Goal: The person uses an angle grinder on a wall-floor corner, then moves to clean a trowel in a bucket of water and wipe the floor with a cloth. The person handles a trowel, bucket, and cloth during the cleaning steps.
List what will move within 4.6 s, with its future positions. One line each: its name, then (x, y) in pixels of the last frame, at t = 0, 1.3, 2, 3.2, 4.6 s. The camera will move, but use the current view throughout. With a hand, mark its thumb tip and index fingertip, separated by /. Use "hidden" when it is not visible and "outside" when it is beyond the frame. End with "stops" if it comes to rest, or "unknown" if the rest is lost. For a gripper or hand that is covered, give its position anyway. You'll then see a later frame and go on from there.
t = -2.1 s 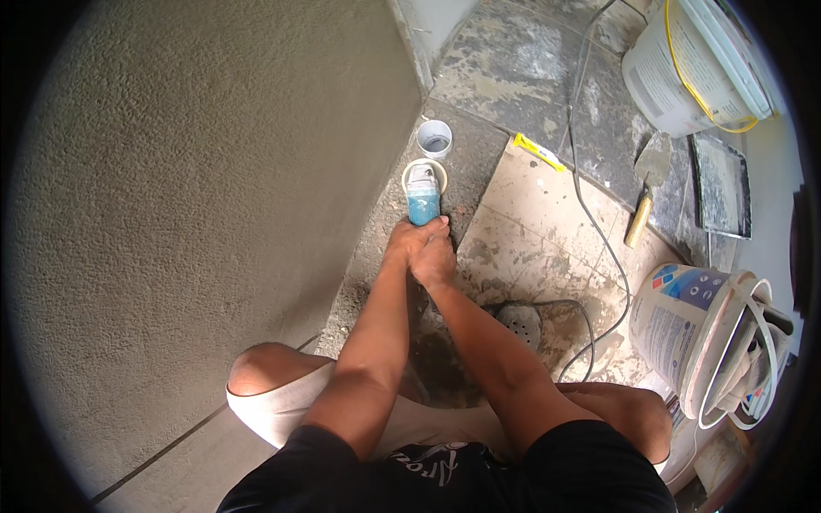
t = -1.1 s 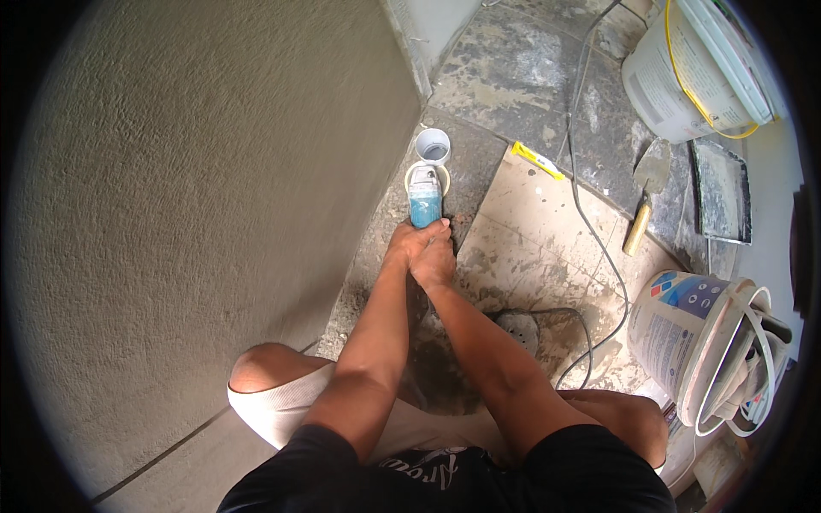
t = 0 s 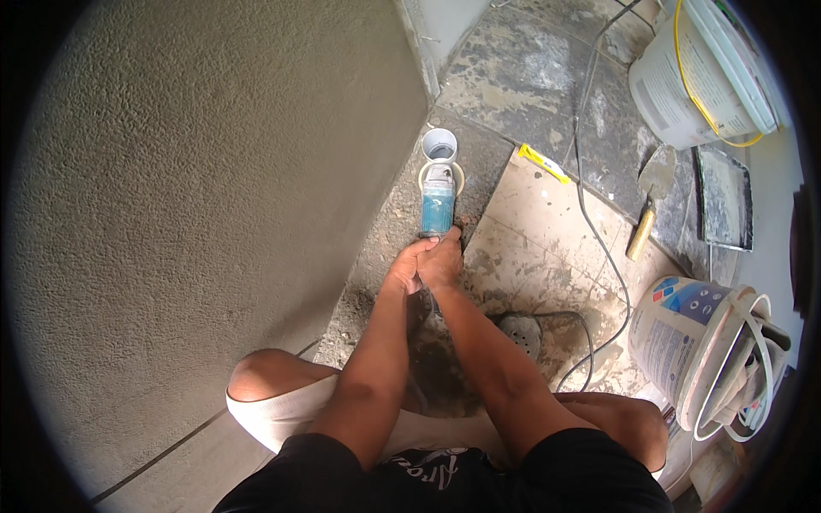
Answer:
blue angle grinder: (437, 209) (432, 208) (430, 207) (453, 203) (452, 203)

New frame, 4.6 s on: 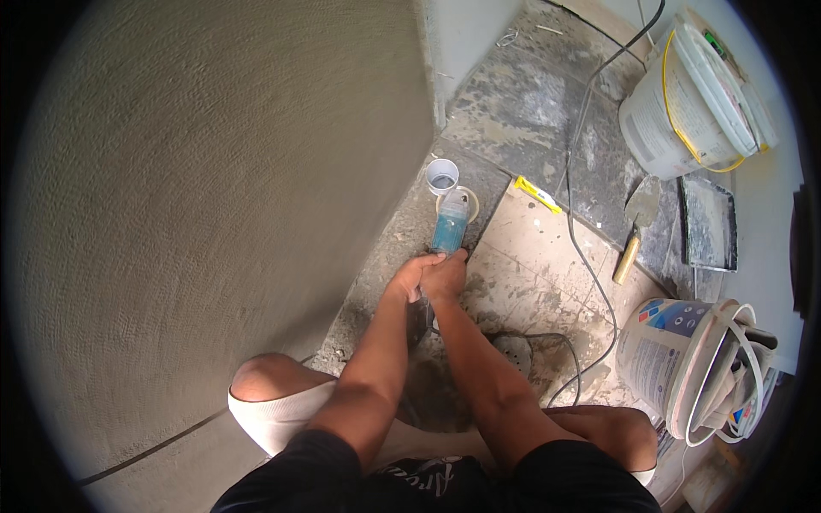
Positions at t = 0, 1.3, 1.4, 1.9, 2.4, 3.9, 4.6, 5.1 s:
blue angle grinder: (449, 230) (443, 223) (441, 222) (437, 223) (433, 224) (465, 224) (512, 181) (507, 181)
left hand: (442, 255)/(449, 261) (460, 248)/(424, 245) (456, 247)/(420, 244) (445, 249)/(414, 244) (441, 250)/(412, 245) (490, 253)/(450, 256) (540, 183)/(537, 202) (535, 177)/(533, 197)
right hand: (434, 257)/(452, 257) (439, 246)/(425, 247) (438, 245)/(423, 247) (429, 241)/(416, 247) (426, 242)/(413, 247) (471, 253)/(462, 257) (531, 192)/(525, 203) (527, 189)/(519, 200)

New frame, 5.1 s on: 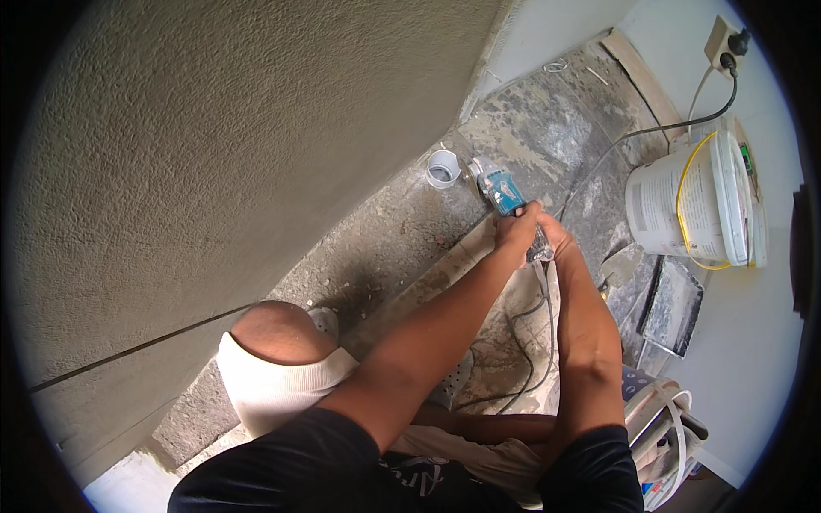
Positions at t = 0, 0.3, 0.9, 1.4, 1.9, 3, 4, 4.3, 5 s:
blue angle grinder: (505, 196) (505, 194) (499, 195) (497, 200) (489, 205) (531, 217) (485, 216) (450, 217) (432, 218)
white PVC pipe offcut: hidden hidden hidden hidden hidden (413, 182) (393, 205) (397, 214) (397, 214)
left hand: (534, 203)/(523, 220) (530, 203)/(523, 217) (529, 202)/(507, 224) (526, 204)/(519, 225) (517, 216)/(513, 227) (430, 208)/(417, 198) (412, 212)/(397, 222) (451, 233)/(451, 248) (422, 240)/(422, 241)
right hand: (522, 211)/(510, 219) (523, 210)/(511, 217) (516, 211)/(506, 215) (512, 212)/(502, 217) (505, 224)/(495, 229) (528, 243)/(513, 239) (474, 243)/(475, 237) (432, 240)/(454, 238) (414, 239)/(433, 242)

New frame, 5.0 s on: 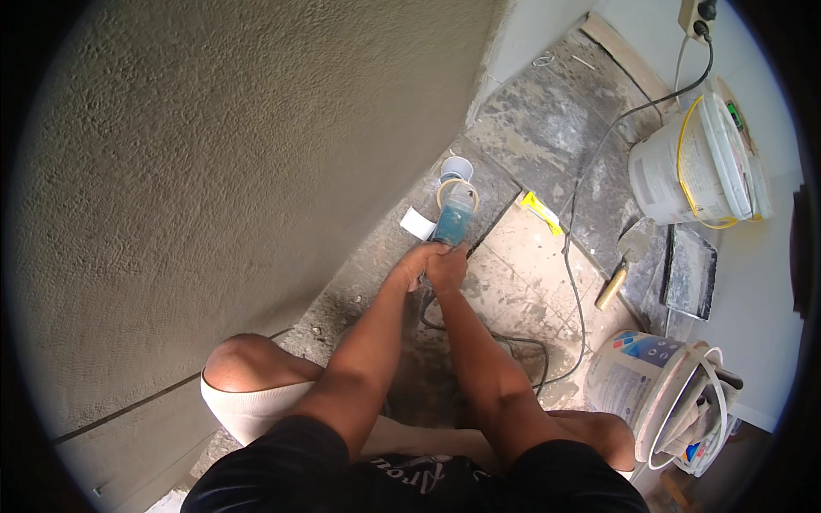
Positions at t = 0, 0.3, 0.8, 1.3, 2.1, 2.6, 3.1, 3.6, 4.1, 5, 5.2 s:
blue angle grinder: (452, 223) (452, 218) (452, 220) (451, 217) (454, 218) (455, 210) (455, 207) (455, 205) (457, 204) (465, 211) (461, 209)
left hand: (445, 246)/(445, 247) (446, 241)/(445, 247) (448, 241)/(450, 244) (448, 237)/(452, 239) (452, 237)/(455, 239) (456, 229)/(458, 234) (457, 227)/(457, 229) (458, 227)/(457, 231) (458, 225)/(457, 230) (462, 233)/(465, 238) (455, 232)/(459, 238)
right hand: (437, 246)/(456, 246) (437, 243)/(456, 246) (440, 245)/(455, 247) (441, 242)/(455, 242) (444, 243)/(458, 243) (448, 236)/(461, 234) (448, 234)/(462, 234) stops

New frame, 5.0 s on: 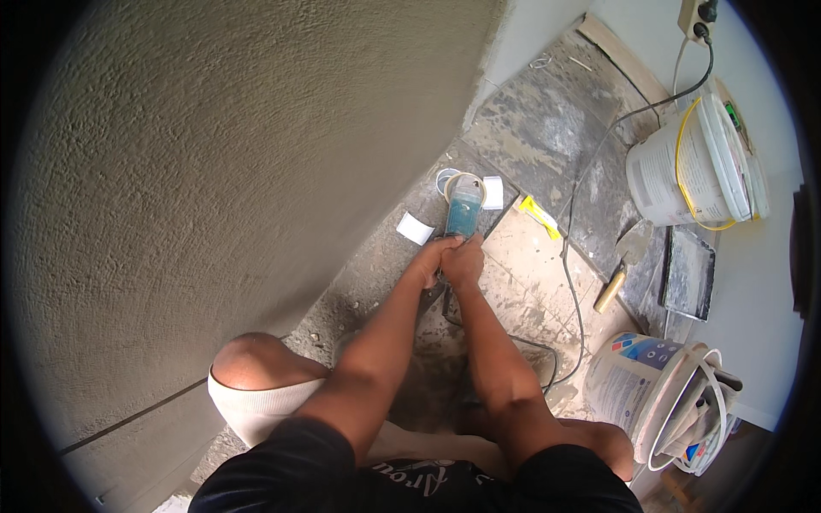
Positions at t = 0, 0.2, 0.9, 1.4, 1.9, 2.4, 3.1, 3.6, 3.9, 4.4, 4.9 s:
blue angle grinder: (462, 215) (458, 213) (452, 212) (451, 212) (453, 211) (437, 224) (443, 217) (449, 213) (440, 225) (453, 212) (431, 228)
left hand: (459, 237)/(462, 242) (452, 237)/(456, 242) (451, 233)/(454, 236) (449, 233)/(452, 237) (453, 231)/(453, 233) (436, 248)/(434, 251) (440, 241)/(438, 243) (448, 233)/(446, 238) (437, 246)/(438, 249) (451, 233)/(445, 238) (429, 249)/(429, 254)
right hand: (451, 243)/(468, 243) (446, 242)/(464, 241) (444, 238)/(459, 239) (444, 241)/(459, 239) (445, 237)/(460, 237) (429, 252)/(445, 253) (432, 244)/(447, 246) (440, 237)/(453, 242) (431, 250)/(445, 253) (445, 236)/(460, 241) (424, 252)/(438, 256)

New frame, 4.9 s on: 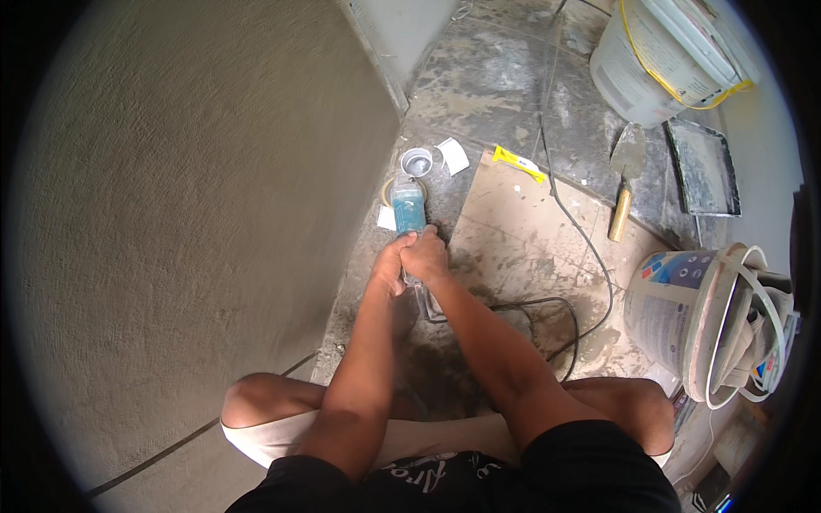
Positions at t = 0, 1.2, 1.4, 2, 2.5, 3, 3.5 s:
blue angle grinder: (409, 213) (431, 185) (424, 197) (450, 159) (466, 139) (482, 133) (478, 156)
left hand: (413, 234)/(419, 239) (435, 205)/(438, 211) (428, 216)/(434, 222) (455, 253)/(436, 194) (481, 234)/(446, 174) (484, 224)/(455, 166) (467, 172)/(465, 191)
right hand: (408, 239)/(427, 237) (430, 212)/(448, 210) (426, 224)/(443, 222) (443, 180)/(443, 180) (459, 159)/(457, 157) (475, 152)/(470, 150) (510, 183)/(462, 181)

